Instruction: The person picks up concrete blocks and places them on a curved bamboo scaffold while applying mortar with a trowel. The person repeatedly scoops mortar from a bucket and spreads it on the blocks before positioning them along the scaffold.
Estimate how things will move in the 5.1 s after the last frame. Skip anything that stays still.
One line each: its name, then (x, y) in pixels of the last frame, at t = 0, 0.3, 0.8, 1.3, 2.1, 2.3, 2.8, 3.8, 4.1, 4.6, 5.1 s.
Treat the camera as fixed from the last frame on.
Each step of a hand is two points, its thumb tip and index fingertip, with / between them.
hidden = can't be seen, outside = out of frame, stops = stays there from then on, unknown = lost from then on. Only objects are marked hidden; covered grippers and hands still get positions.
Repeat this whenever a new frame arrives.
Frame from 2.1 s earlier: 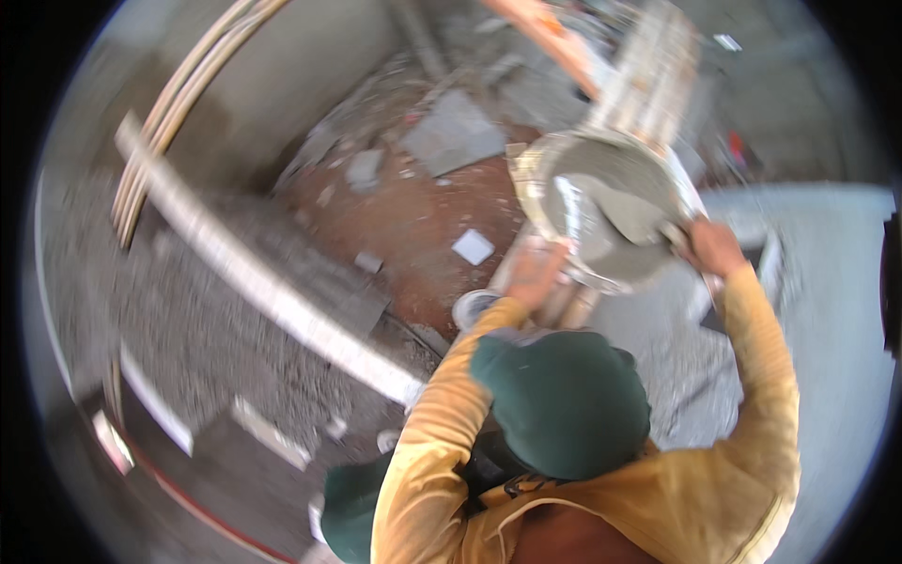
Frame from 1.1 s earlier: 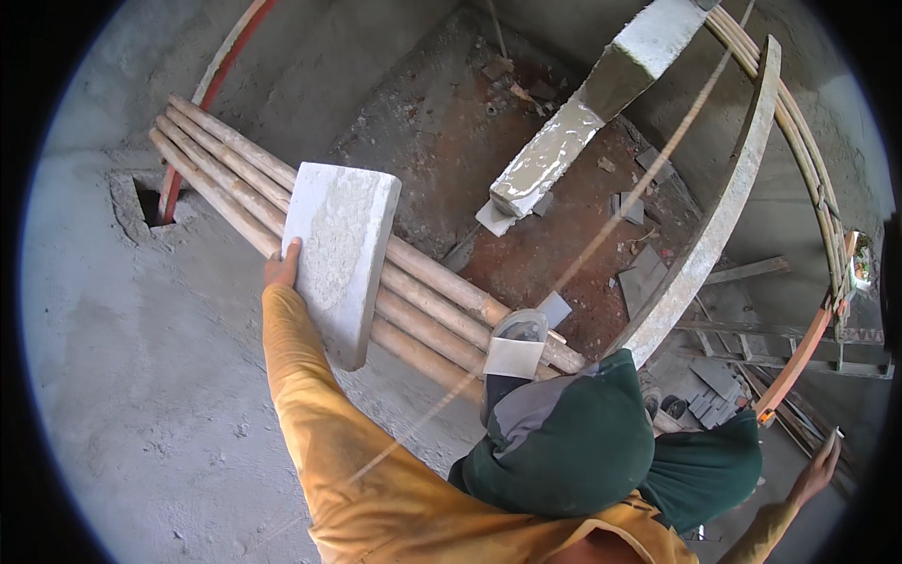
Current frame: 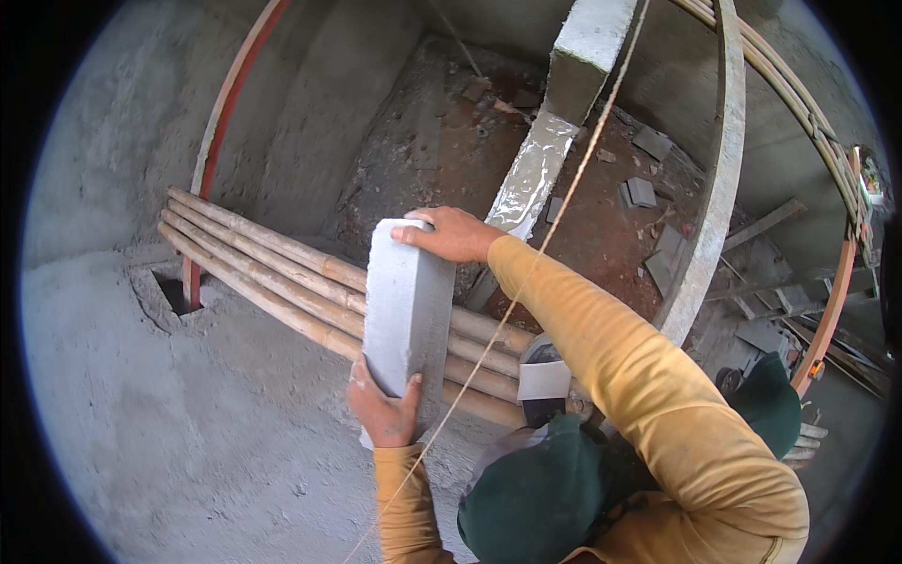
light grey concrete block: (407, 319) (414, 319) (490, 239) (559, 161) (544, 151) (589, 148) (545, 169) (513, 191) (515, 186) (507, 208) (502, 203)
left hand: (417, 380)/(360, 358) (420, 393)/(362, 358) (448, 353)/(384, 291) (501, 263)/(463, 183) (502, 245)/(475, 168) (509, 244)/(479, 166) (409, 344)/(326, 306) (501, 306)/(479, 289) (492, 299)/(472, 301) (503, 300)/(476, 275) (512, 297)/(463, 269)
right hand: (397, 237)/(416, 222) (408, 246)/(429, 231) (513, 184)/(535, 152) (516, 171)/(567, 143) (553, 120)/(604, 93) (546, 67)/(565, 41) (557, 74)/(574, 45) (568, 69)/(604, 40) (570, 69)/(603, 45) (579, 67)/(606, 40) (586, 65)/(610, 36)

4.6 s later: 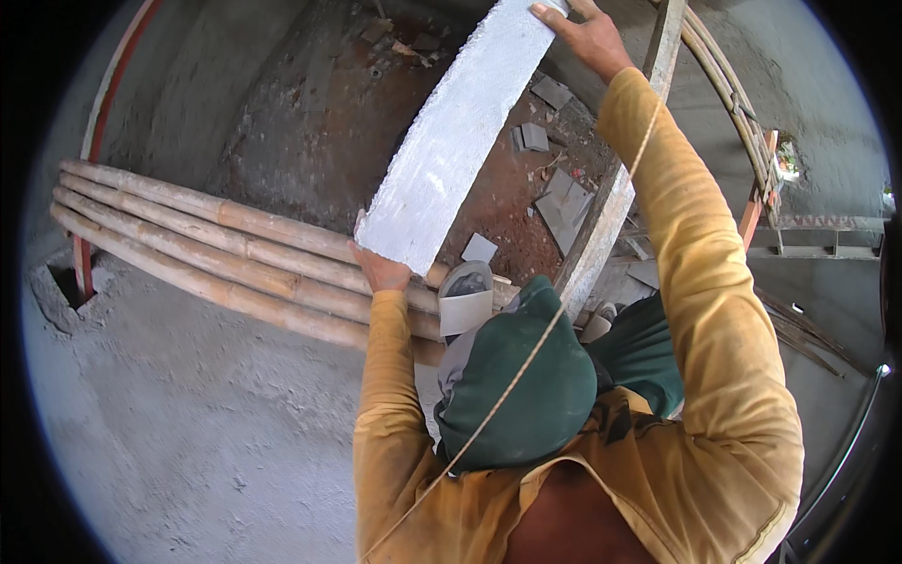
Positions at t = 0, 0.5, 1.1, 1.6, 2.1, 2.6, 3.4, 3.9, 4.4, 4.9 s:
left hand: (415, 241)/(385, 216) (426, 237)/(371, 210) (407, 262)/(349, 235) (413, 245)/(371, 226) (413, 242)/(372, 223) (408, 243)/(385, 229) (412, 236)/(382, 212) (422, 244)/(371, 214) (407, 250)/(363, 217) (409, 250)/(375, 216)

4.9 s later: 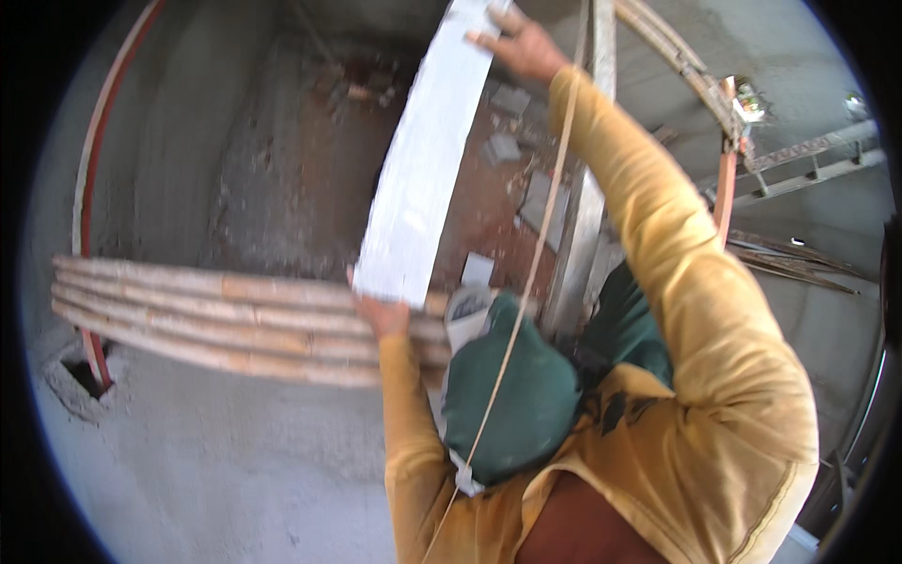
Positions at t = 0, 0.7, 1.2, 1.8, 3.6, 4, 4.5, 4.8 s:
light grey concrete block: (423, 158) (420, 155) (413, 157) (412, 175) (426, 161) stops
left hand: (407, 286)/(369, 261) (398, 277)/(366, 266) (408, 273)/(367, 262) (412, 266)/(346, 271) (418, 285)/(362, 282) stops
right hand: (467, 44)/(485, 15) (461, 45)/(487, 15) (466, 41)/(486, 11) (477, 28)/(491, 4) stops

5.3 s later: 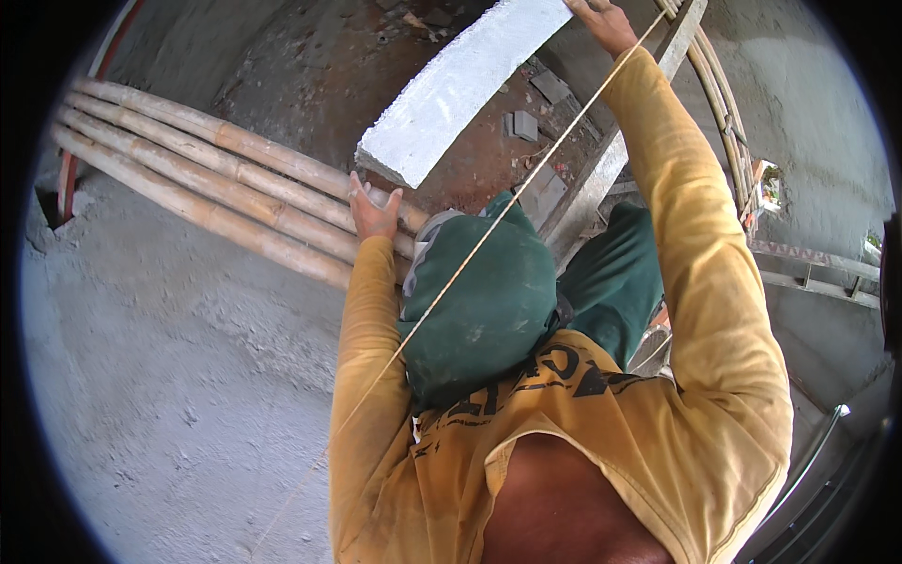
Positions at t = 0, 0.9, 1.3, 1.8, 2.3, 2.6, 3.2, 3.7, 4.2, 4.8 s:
light grey concrete block: (455, 89) (465, 68) (458, 67) (447, 70) (461, 63) (459, 62) (468, 64) (420, 58) (421, 57) (428, 62)
left hand: (399, 193)/(351, 172) (422, 174)/(340, 147) (406, 175)/(346, 148) (402, 176)/(347, 150) (409, 169)/(345, 148) (397, 167)/(333, 155) (388, 168)/(344, 168) (375, 165)/(325, 165) (368, 163)/(326, 158) (387, 162)/(343, 175)

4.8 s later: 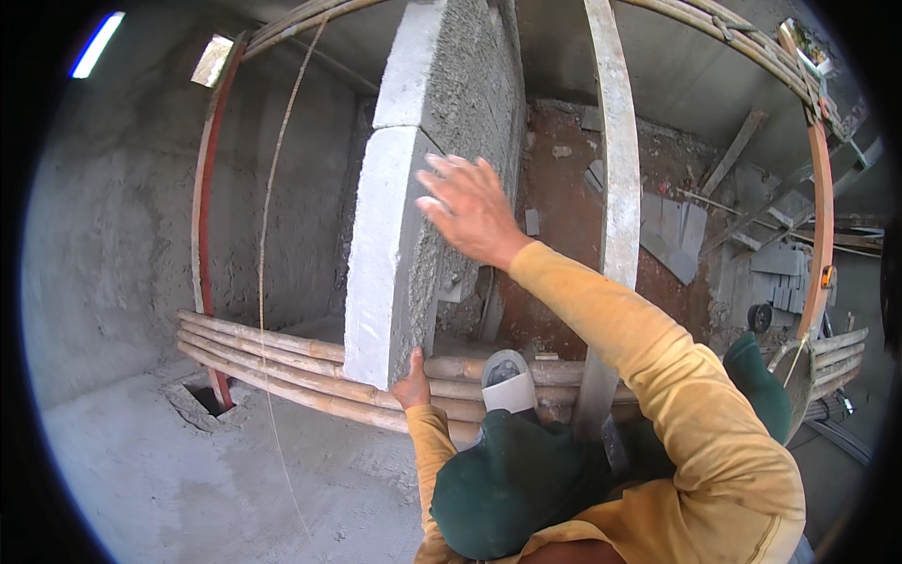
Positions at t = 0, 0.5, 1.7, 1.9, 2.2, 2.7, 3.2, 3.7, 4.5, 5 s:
left hand: (416, 344)/(401, 358) (417, 343)/(398, 342) outside outside outside unknown
right hand: (427, 208)/(427, 176) (400, 228)/(398, 190) (578, 283)/(573, 249) (578, 282)/(574, 251) (575, 288)/(565, 251) (603, 261)/(594, 225) (661, 210)/(666, 184) (747, 228)/(754, 223) (744, 233)/(743, 227) (740, 242)/(737, 235)

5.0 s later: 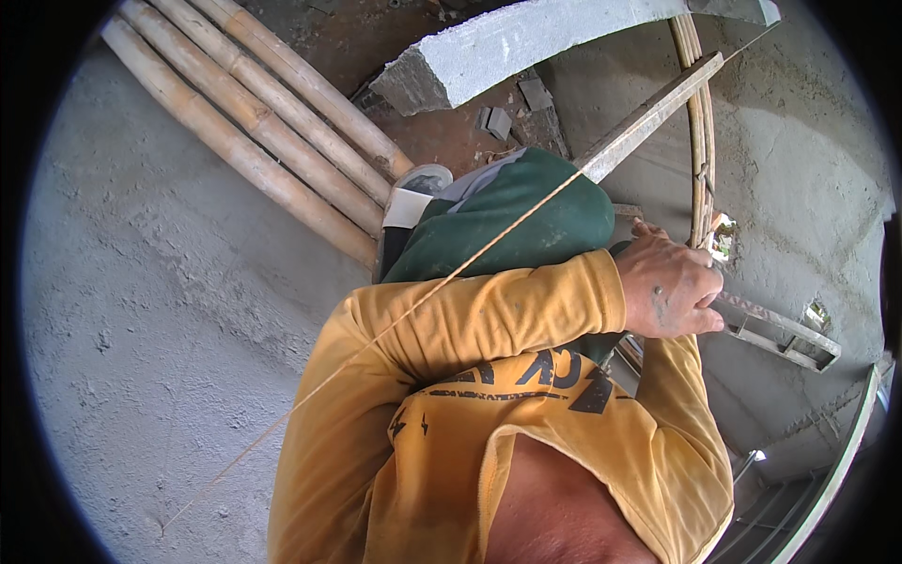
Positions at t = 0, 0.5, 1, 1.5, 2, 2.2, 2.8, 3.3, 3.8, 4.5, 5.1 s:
left hand: (709, 325)/(687, 302) (710, 326)/(687, 301) (710, 330)/(687, 305) (711, 329)/(687, 304) (704, 336)/(685, 311) (691, 347)/(685, 316) (416, 72)/(380, 15) (497, 52)/outside (616, 40)/outside (375, 131)/(349, 115) (430, 81)/(384, 59)
right hand: (653, 249)/(645, 245) (650, 247)/(643, 242) (647, 248)/(641, 242) (643, 243)/(637, 235) (639, 233)/(636, 226) (628, 214)/(628, 219) (647, 220)/(648, 200) (636, 274)/(641, 240) (649, 290)/(653, 256) (643, 286)/(651, 256) (638, 260)/(634, 232)

